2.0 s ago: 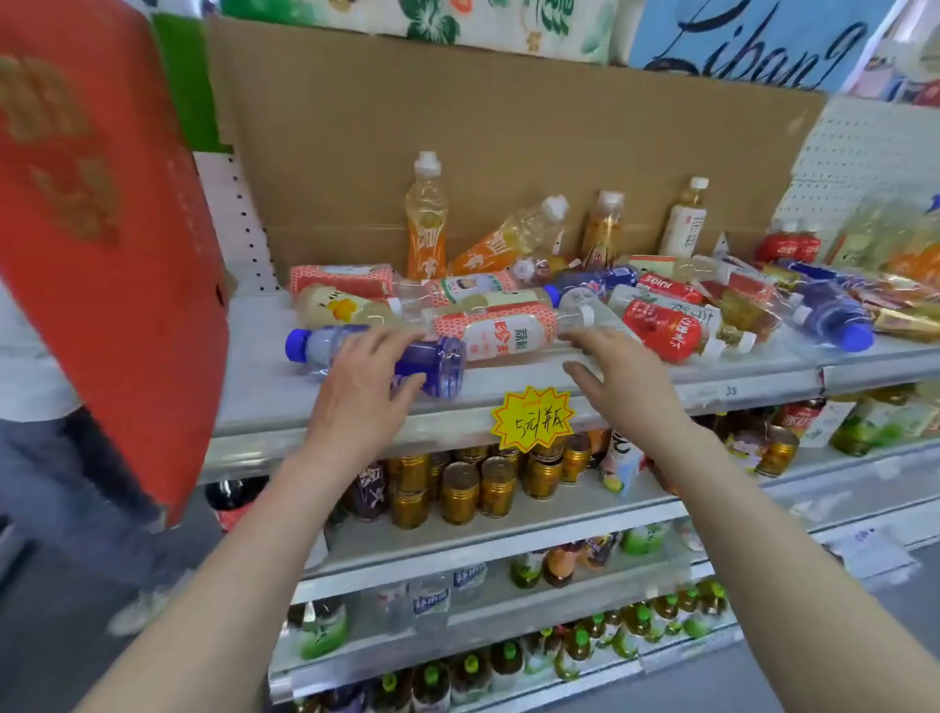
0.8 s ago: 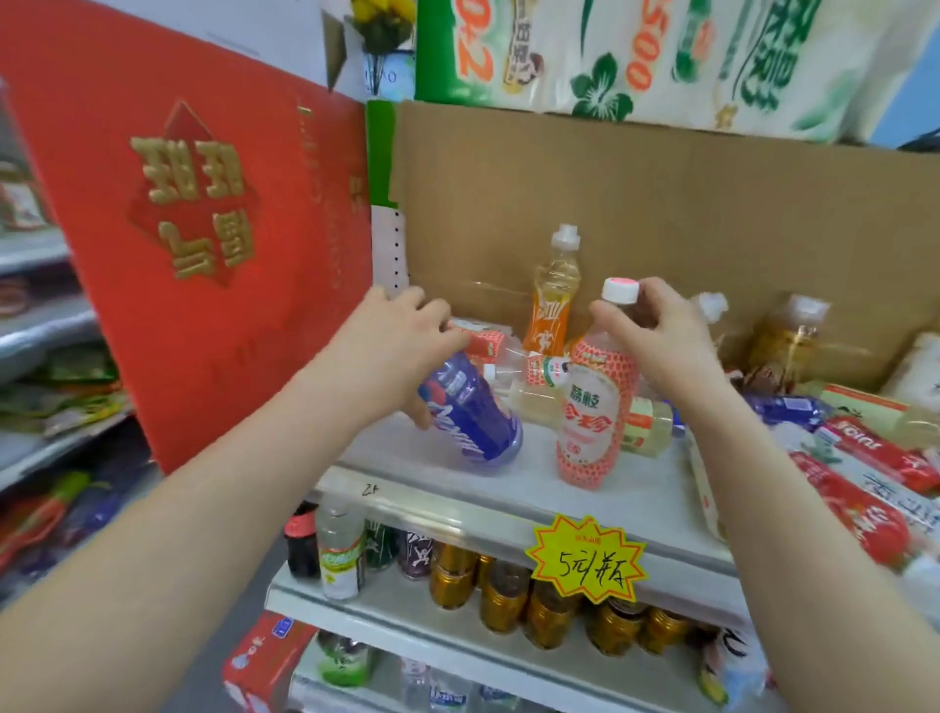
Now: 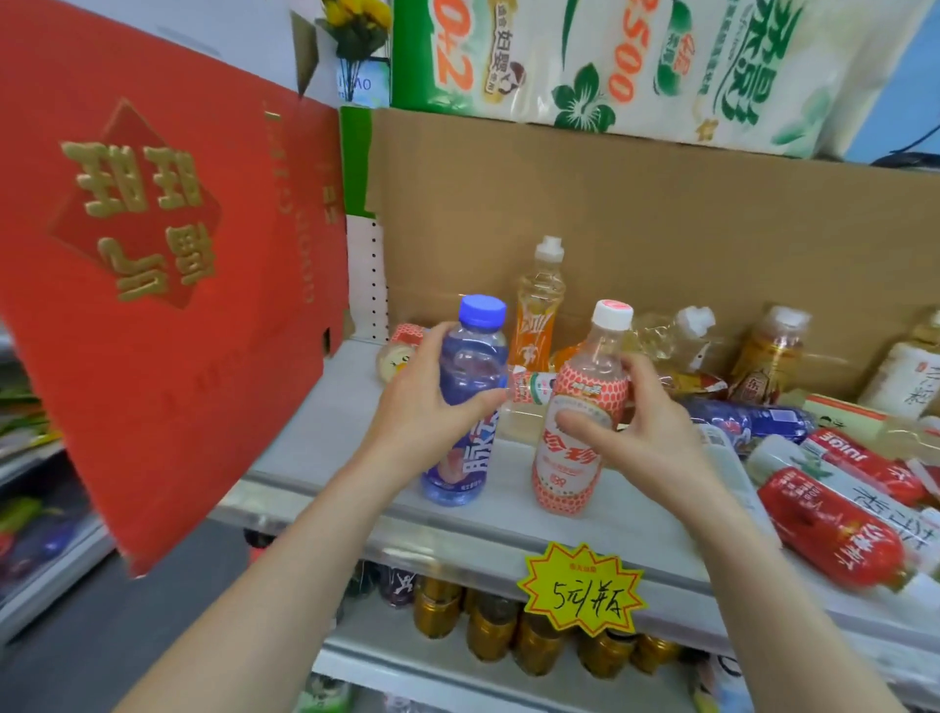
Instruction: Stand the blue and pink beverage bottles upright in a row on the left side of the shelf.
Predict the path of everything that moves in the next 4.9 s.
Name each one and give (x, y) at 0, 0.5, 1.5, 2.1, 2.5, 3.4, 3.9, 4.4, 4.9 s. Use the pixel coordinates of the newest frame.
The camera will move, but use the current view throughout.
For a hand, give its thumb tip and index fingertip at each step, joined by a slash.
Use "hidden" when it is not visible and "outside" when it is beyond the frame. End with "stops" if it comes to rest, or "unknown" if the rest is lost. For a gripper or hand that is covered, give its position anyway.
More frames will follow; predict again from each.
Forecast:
blue Mizone bottle: (467, 404) (340, 382) stops
pink lychee soda bottle: (579, 419) (406, 364) (412, 293) stops
pale yellow C100 bottle: (399, 357) (418, 368) (450, 388) (501, 344) (452, 373) (427, 406) stops
pale yellow C100 bottle: (523, 422) (523, 422) (578, 421) (639, 387) (563, 374) (530, 371) stops
pink lychee soda bottle: (532, 388) (532, 388) (532, 388) (532, 388) (536, 384) (544, 377) (588, 360) (644, 333) (644, 333)
white-label tea bottle: (734, 478) (734, 478) (734, 478) (734, 478) (734, 478) (734, 478) (734, 478) (734, 478) (864, 546)
small red juice bottle: (830, 526) (830, 526) (830, 526) (830, 526) (830, 526) (830, 526) (830, 526) (830, 526) (775, 506)
left hand: (508, 392)/(477, 334) (377, 382)/(318, 312) (439, 441)/(466, 415) (533, 319)/(512, 286) (477, 307)/(446, 286) (447, 346)/(406, 284) (446, 352)/(411, 285) (622, 485)/(667, 433) (713, 521)/(752, 466)
right hand: (559, 416)/(595, 360) (388, 369)/(416, 311) (569, 444)/(570, 389) (593, 393)/(609, 347) (514, 384)/(529, 332) (507, 396)/(509, 349) (549, 352)/(566, 314) (795, 452)/(772, 409) (791, 547)/(772, 455)

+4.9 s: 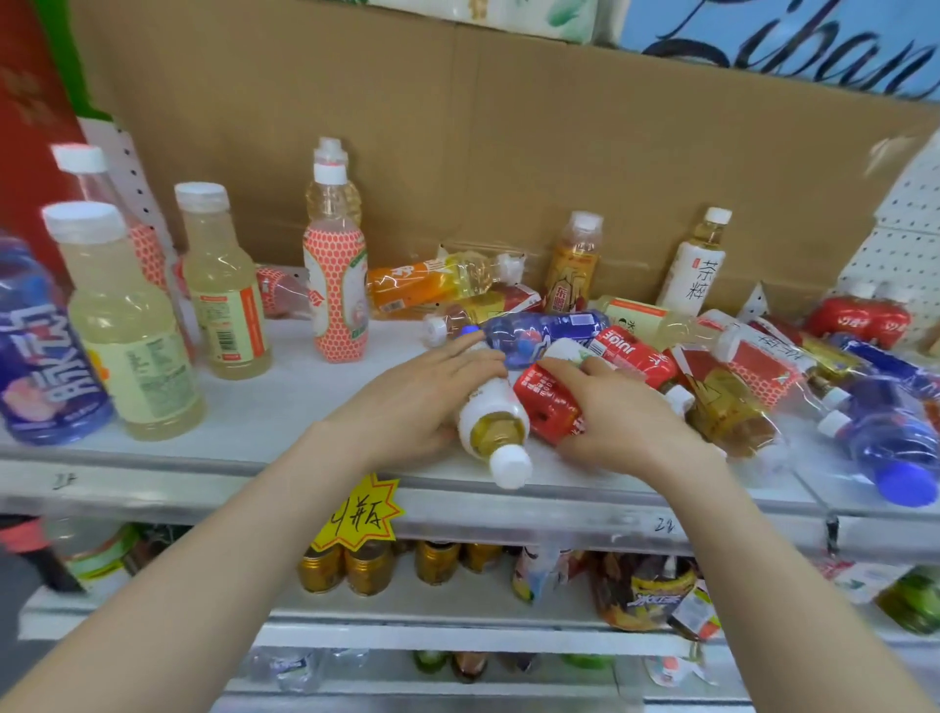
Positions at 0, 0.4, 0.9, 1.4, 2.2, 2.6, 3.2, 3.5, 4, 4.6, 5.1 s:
pink lychee soda bottle: (282, 291) (282, 291) (282, 291) (282, 291) hidden hidden (367, 321) (379, 315) (366, 263) (352, 243) (352, 243)
white-label tea bottle: (493, 415) (290, 336) (241, 326) (232, 323) (242, 314) (242, 315) (238, 322) (237, 320) (234, 321) (229, 331) (229, 331)
small red juice bottle: (549, 401) (408, 369) (338, 364) (347, 345) (325, 348) stops
orange sports drink bottle: (436, 281) (436, 281) (436, 281) (436, 281) (436, 281) (436, 281) (436, 281) (436, 281) (436, 281) (436, 281) (455, 276)
left hand: (479, 422)/(511, 364) (341, 350)/(296, 292) (305, 338)/(239, 291) (287, 340)/(175, 239) (280, 339)/(170, 242) (278, 343)/(172, 247) (274, 341)/(168, 250) (272, 342)/(167, 250) (274, 340)/(163, 245) (377, 316)/(368, 251) (439, 315)/(433, 256)
right hand: (547, 436)/(541, 353) (419, 398)/(429, 344) (323, 404)/(332, 331) (327, 298)/(342, 290) (297, 206)/(292, 227) (322, 300)/(320, 301) (355, 345)/(368, 286) (358, 336)/(380, 290) (363, 220)/(376, 180) (452, 245)/(448, 229) (520, 308)/(511, 312)

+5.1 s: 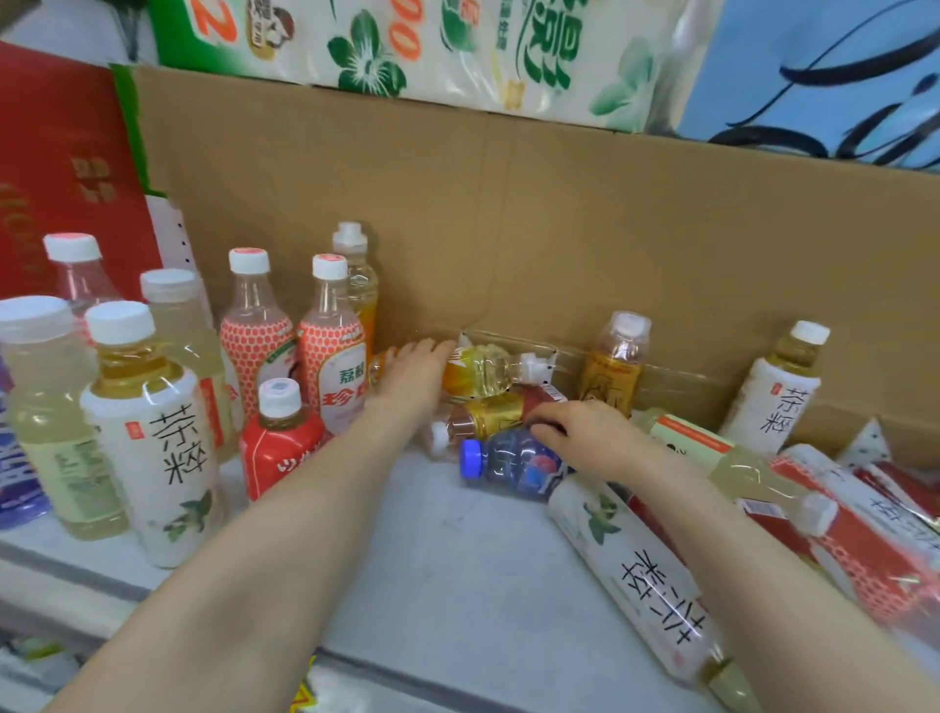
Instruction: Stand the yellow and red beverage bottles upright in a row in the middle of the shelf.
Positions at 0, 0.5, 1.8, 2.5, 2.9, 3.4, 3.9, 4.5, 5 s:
orange sports drink bottle: (467, 370) (437, 326) (435, 304) stops
gold and red energy drink bottle: (492, 416) (487, 416) (546, 375) (536, 390) stops
blue Mizone bottle: (514, 462) (514, 462) (556, 466) (478, 461) (369, 492) (325, 467) (327, 469) (350, 451) (341, 450)
white-label tea bottle: (639, 581) (639, 581) (639, 581) (585, 572) (517, 512) (457, 436) (431, 435) (426, 398) (432, 381)
small red juice bottle: (662, 534) (662, 534) (662, 534) (662, 534) (662, 534) (662, 534) (662, 534) (662, 534) (677, 558)
gold and red energy drink bottle: hidden hidden hidden (814, 630) (814, 630) (814, 630) (814, 630) (814, 630) (784, 592)
left hand: (447, 410)/(451, 344) (447, 354)/(418, 329) (534, 487)/(507, 428) (505, 400)/(449, 337) (423, 420)/(391, 343) (366, 418)/(338, 350) (377, 455)/(336, 345) (381, 457)/(310, 338) (606, 548)/(650, 484)
right hand: (531, 422)/(524, 421) (504, 423)/(480, 387) (547, 374)/(570, 342) (605, 666)/(583, 499) (527, 582)/(543, 485) (437, 424)/(451, 354) (390, 409)/(445, 346) (418, 413)/(456, 338) (770, 642)/(818, 574)

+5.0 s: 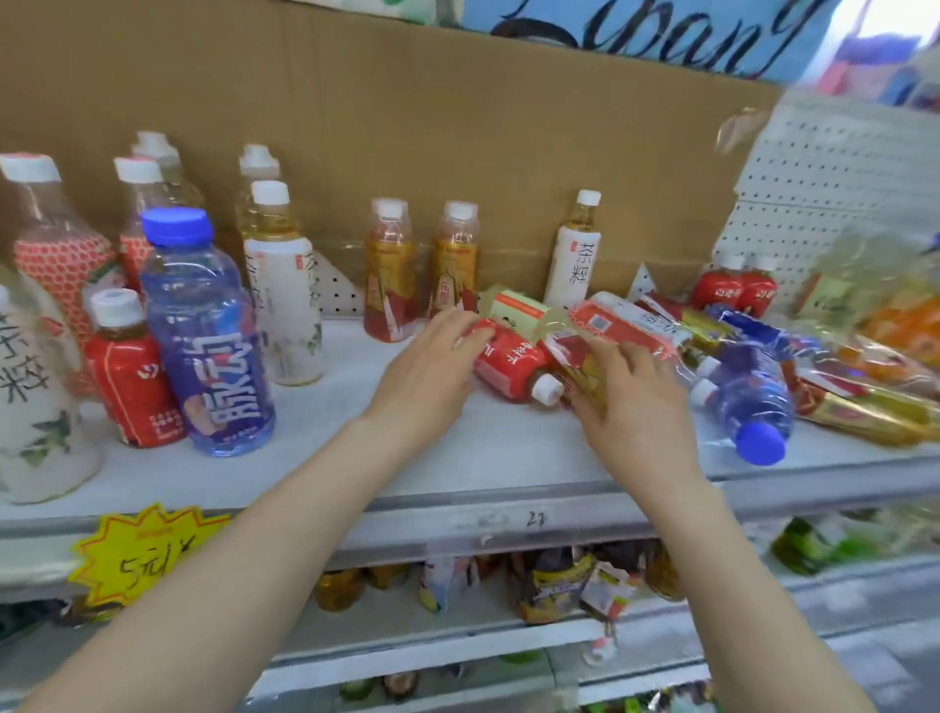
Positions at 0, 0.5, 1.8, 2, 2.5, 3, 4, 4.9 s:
small red juice bottle: (510, 362) (489, 350) (334, 371) stops
gold and red energy drink bottle: (580, 368) (566, 360) (423, 283) stops
pale yellow C100 bottle: (521, 315) (521, 315) (521, 315) (555, 333) (546, 334) (472, 323) (483, 326) (483, 327)
pink lychee soda bottle: (624, 328) (624, 328) (628, 335) (629, 336) (628, 338) (580, 302) (515, 232) (515, 232)
blue Mizone bottle: (752, 397) (752, 397) (752, 397) (752, 397) (752, 397) (752, 397) (752, 397) (741, 359)
left hand: (464, 378)/(487, 321) (496, 374)/(493, 312) (494, 344)/(494, 294) (534, 340)/(557, 301) (543, 352)/(562, 300) (506, 305)/(467, 268) (500, 332)/(477, 262) (653, 359)/(681, 315)
right hand: (576, 401)/(598, 350) (572, 398)/(591, 339) (574, 308)/(584, 265) (639, 376)/(661, 337) (625, 354)/(636, 322) (592, 265)/(611, 239) (667, 317)/(642, 285) (753, 398)/(749, 327)

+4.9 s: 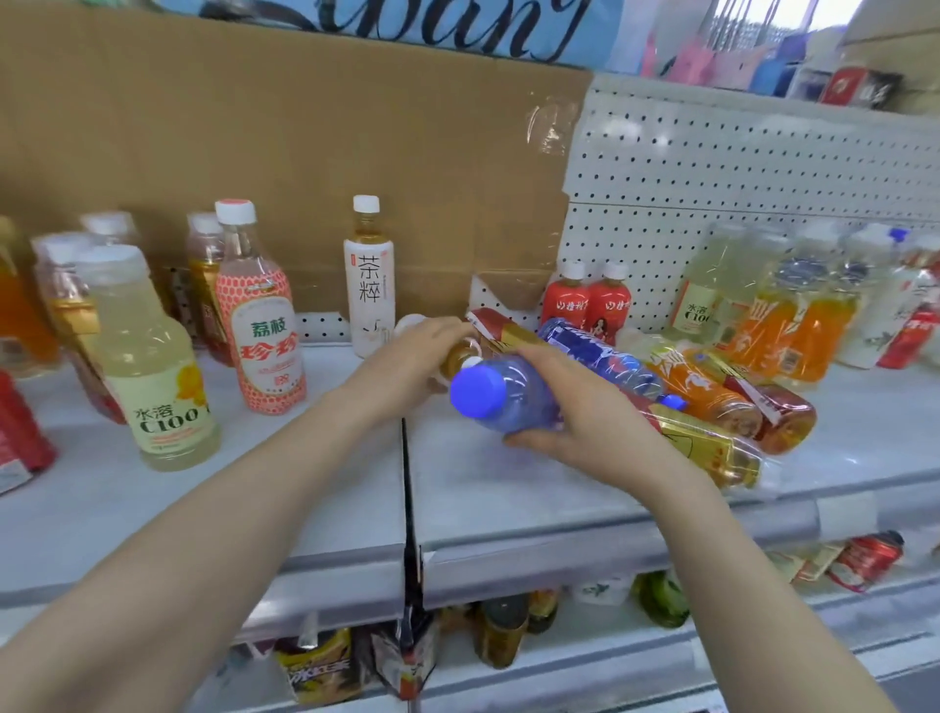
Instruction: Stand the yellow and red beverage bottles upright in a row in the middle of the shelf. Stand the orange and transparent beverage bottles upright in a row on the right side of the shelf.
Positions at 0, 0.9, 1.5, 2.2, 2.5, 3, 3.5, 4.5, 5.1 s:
white-label tea bottle: (441, 350) (290, 364) (288, 351) stops
blue Mizone bottle: (511, 391) (370, 321) (381, 277) stops
gold and red energy drink bottle: (502, 329) (502, 329) (502, 329) (495, 322) (473, 371) (395, 377) (396, 381) (386, 387) (386, 387)
gold and red energy drink bottle: (705, 445) (705, 445) (705, 445) (587, 417) (580, 410) (493, 347) (476, 339) stops
blue Mizone bottle: (602, 360) (602, 360) (602, 360) (602, 360) (602, 360) (602, 360) (602, 360) (630, 357) (526, 372)
orange sports drink bottle: (698, 385) (698, 385) (698, 385) (698, 385) (698, 385) (698, 385) (698, 385) (678, 407) (597, 333)
left hand: (445, 389)/(473, 338) (313, 329)/(258, 267) (482, 370)/(492, 322) (508, 357)/(493, 300) (500, 343)/(464, 305) (428, 342)/(374, 308) (426, 372)/(367, 297) (642, 390)/(622, 322) (554, 344)/(534, 328)
right hand: (504, 441)/(504, 355) (342, 312)/(366, 281) (580, 394)/(594, 361) (612, 450)/(626, 389) (604, 464)/(620, 384) (485, 314)/(513, 261) (499, 317)/(507, 277) (643, 379)/(658, 343) (593, 340)/(614, 278)

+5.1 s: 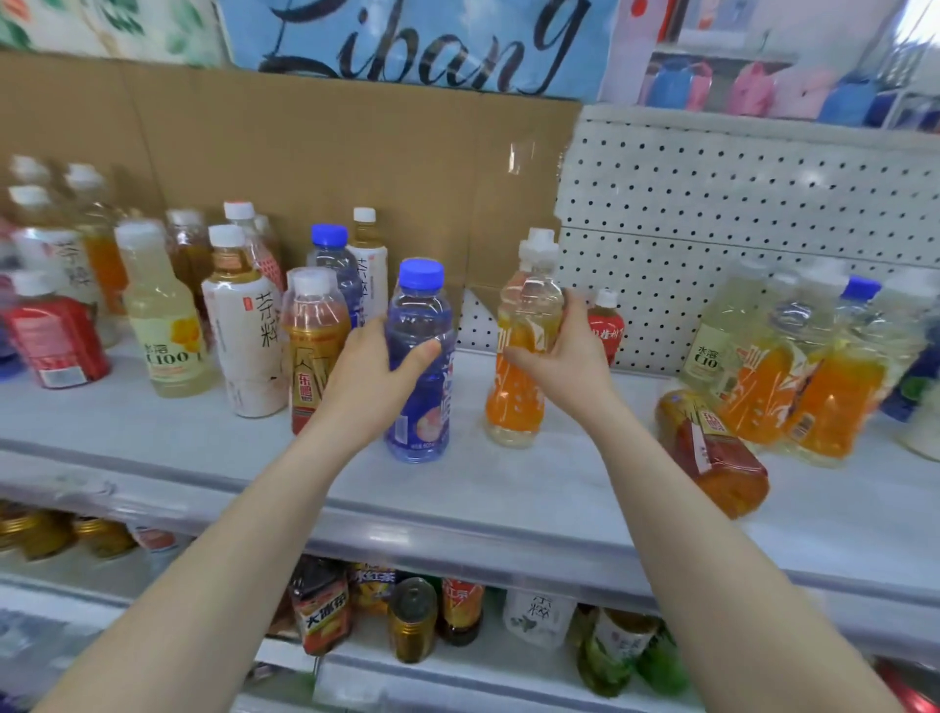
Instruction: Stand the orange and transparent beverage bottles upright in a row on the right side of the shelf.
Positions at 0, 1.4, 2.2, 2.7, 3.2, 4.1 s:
gold and red energy drink bottle: (712, 453) (685, 457) (672, 386) (698, 383) (687, 390) (687, 390)
left hand: (437, 340)/(428, 324) (741, 439)/(663, 415) (724, 421)/(669, 344) (729, 408)/(732, 335) outside outside
right hand: (508, 349)/(547, 294) (765, 351)/(839, 319) (767, 361)/(828, 314) (885, 407)/(877, 390) outside outside

